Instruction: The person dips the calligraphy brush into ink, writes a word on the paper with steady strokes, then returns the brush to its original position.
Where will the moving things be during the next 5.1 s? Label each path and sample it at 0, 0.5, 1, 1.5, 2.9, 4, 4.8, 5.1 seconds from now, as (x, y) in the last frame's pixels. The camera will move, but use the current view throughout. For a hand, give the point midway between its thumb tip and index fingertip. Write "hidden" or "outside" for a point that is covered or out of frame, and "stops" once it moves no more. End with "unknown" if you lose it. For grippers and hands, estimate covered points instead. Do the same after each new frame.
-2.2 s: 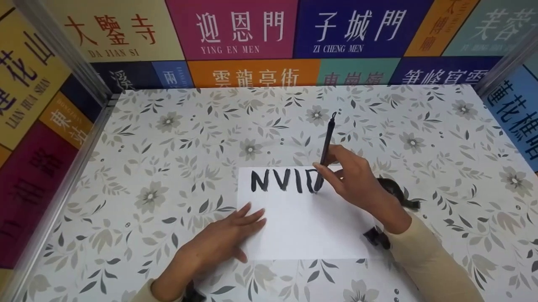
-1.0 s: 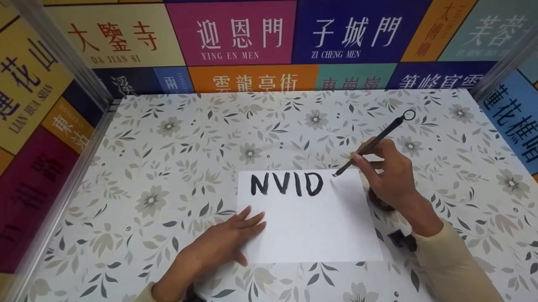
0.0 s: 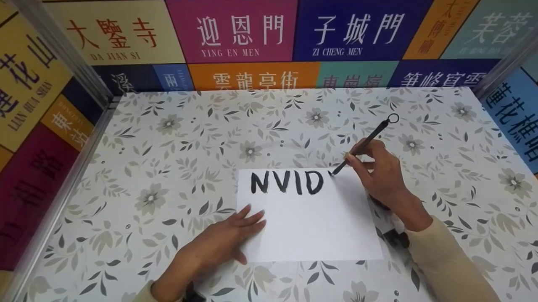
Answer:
black calligraphy brush: (360, 148) (359, 149) (359, 150) (357, 153) (380, 141) (369, 146) (362, 154) (362, 155)
right hand: (357, 149) (356, 151) (356, 154) (355, 157) (376, 144) (367, 149) (360, 156) (359, 158)

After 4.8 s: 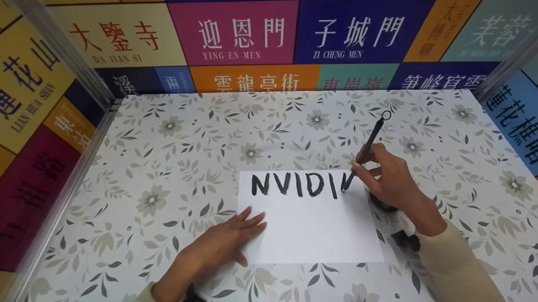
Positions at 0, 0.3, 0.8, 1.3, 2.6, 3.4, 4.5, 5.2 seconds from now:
black calligraphy brush: (362, 156) (362, 157) (388, 142) (383, 142) (376, 148) (389, 144) (383, 143) (384, 143)
right hand: (361, 158) (359, 160) (381, 144) (377, 144) (374, 151) (382, 146) stops

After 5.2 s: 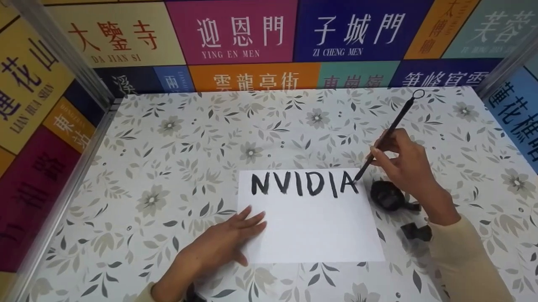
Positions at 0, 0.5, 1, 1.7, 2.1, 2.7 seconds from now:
black calligraphy brush: (384, 141) (381, 142) (380, 143) (456, 149) (426, 182) (410, 192)
right hand: (380, 143) (378, 145) (380, 144) (458, 129) (424, 163) (409, 174)

